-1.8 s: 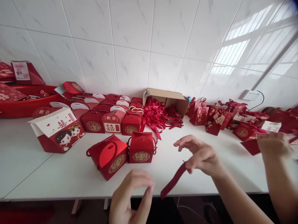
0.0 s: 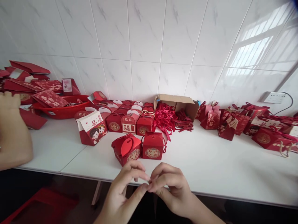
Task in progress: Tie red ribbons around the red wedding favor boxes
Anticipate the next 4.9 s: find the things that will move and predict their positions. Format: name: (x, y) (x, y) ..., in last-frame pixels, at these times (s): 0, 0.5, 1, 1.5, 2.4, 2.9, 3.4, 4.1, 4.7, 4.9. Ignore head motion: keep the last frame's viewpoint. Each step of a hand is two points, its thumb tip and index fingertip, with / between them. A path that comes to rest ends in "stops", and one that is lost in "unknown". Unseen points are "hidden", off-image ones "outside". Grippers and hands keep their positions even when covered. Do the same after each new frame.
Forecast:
red and white favor box with cartoon couple: (92, 128) (89, 127) (123, 146) (162, 166) (163, 168) (163, 169) (165, 172) (167, 181) (168, 186) (169, 186)
dark red ribbon strap: (150, 183) hidden hidden hidden (160, 171) (164, 170) (163, 171) (131, 194) (156, 211) (154, 209)
left hand: (146, 183)/(146, 183) (83, 117)/(77, 115) unknown
right hand: (152, 190)/(146, 194) (178, 220)/(175, 223) unknown

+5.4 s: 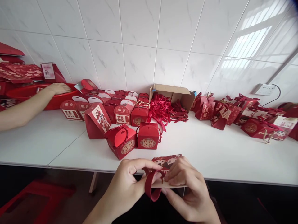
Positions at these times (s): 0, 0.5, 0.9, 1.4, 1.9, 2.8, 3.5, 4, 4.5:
red and white favor box with cartoon couple: (165, 171) (166, 170) (167, 170) (164, 172) (162, 187) (165, 169) (161, 171) (163, 166) (162, 170)
dark red ribbon strap: (151, 189) (153, 187) (155, 187) (154, 183) (159, 198) (153, 195) (160, 203) (162, 194) (161, 202)
left hand: (162, 174)/(165, 170) (160, 177)/(167, 174) (163, 176)/(168, 178) (164, 175)/(167, 181) (168, 192)/(174, 192) (160, 191)/(166, 193) (157, 193)/(173, 194) (163, 192)/(167, 178) (158, 188)/(170, 188)
right hand: (166, 187)/(172, 190) (168, 186)/(177, 188) (168, 187)/(178, 188) (167, 189)/(178, 189) (173, 200)/(181, 191) (171, 186)/(178, 193) (169, 188)/(175, 195) (170, 186)/(170, 194) (170, 187)/(171, 195)

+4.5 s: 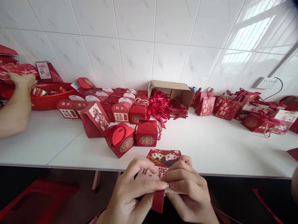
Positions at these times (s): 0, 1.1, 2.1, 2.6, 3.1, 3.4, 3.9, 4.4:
red and white favor box with cartoon couple: (161, 167) (165, 171) (225, 111) stops
dark red ribbon strap: (159, 200) (164, 165) hidden hidden hidden hidden hidden hidden
dark red ribbon strap: hidden hidden hidden hidden (181, 115) (180, 115) (180, 115) (175, 124)
left hand: (156, 186)/(168, 186) (163, 164)/(170, 162) (157, 155)/(158, 151) unknown
right hand: (168, 185)/(168, 193) (168, 172)/(173, 163) (185, 116)/(187, 114) (185, 110)/(187, 109) (185, 110)/(186, 109) (185, 111)/(186, 109) (184, 109)/(185, 107) (193, 122)/(190, 126)

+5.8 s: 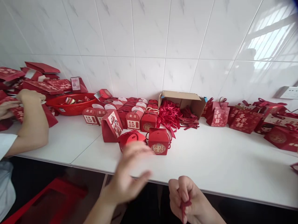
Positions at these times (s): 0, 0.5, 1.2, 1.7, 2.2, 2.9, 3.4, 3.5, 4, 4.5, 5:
red favor box with bride and groom picture: (112, 126) (130, 139) (164, 162) (167, 163) (166, 166) (170, 173) (173, 178) (177, 175) (177, 178) (176, 178) (175, 182)
dark red ribbon strap: (184, 208) (178, 203) (171, 195) (158, 175) (158, 177) (138, 183) (159, 171) (165, 180) (165, 189) (167, 195) (167, 196)

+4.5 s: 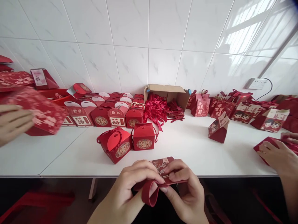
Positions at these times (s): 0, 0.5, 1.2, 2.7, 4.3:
red favor box with bride and groom picture: (161, 172) (159, 176) (164, 176) (163, 177) (211, 111)
dark red ribbon strap: (149, 194) (149, 194) (152, 194) (157, 161) hidden
red floral favor box: (37, 112) (37, 112) (37, 112) (37, 112) (143, 143)
left hand: (156, 185)/(166, 187) (153, 187)/(157, 181) (158, 190)/(166, 186) (151, 163)/(154, 155) (134, 149)/(130, 146)
right hand: (164, 186)/(172, 186) (164, 187)/(175, 192) (166, 188)/(180, 197) (177, 181)/(175, 160) (180, 145)/(180, 137)

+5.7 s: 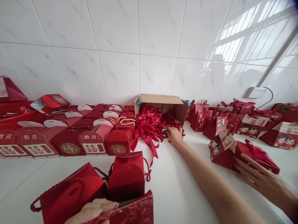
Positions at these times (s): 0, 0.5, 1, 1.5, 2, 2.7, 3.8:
dark red ribbon strap with flower end: hidden hidden (173, 120) hidden hidden hidden outside
right hand: (165, 131)/(166, 131) (167, 130)/(168, 133) (178, 120)/(175, 121) unknown

